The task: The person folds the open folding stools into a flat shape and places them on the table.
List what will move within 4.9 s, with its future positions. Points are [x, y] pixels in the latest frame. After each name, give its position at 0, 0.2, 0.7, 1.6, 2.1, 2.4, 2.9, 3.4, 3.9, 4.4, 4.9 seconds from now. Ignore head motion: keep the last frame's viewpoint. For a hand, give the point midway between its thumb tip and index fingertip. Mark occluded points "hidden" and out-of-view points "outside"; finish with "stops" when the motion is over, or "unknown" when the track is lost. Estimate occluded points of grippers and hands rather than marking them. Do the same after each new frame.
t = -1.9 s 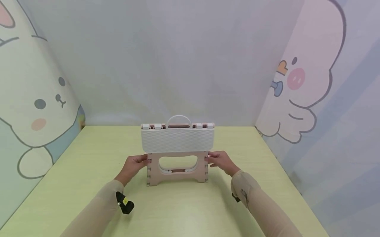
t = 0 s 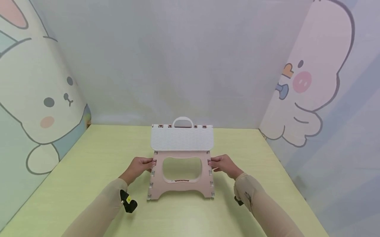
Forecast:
pink and white folding stool: [182, 162] [182, 163] [182, 166] [184, 171] [183, 173] [184, 175] [184, 178] [183, 178] [184, 180] [183, 181] [183, 183]
left hand: [154, 165] [154, 166] [154, 169] [156, 173] [155, 177] [155, 179] [155, 181] [155, 182] [155, 184] stops
right hand: [208, 164] [208, 166] [208, 169] [209, 173] [210, 177] [210, 180] [210, 181] [210, 183] stops

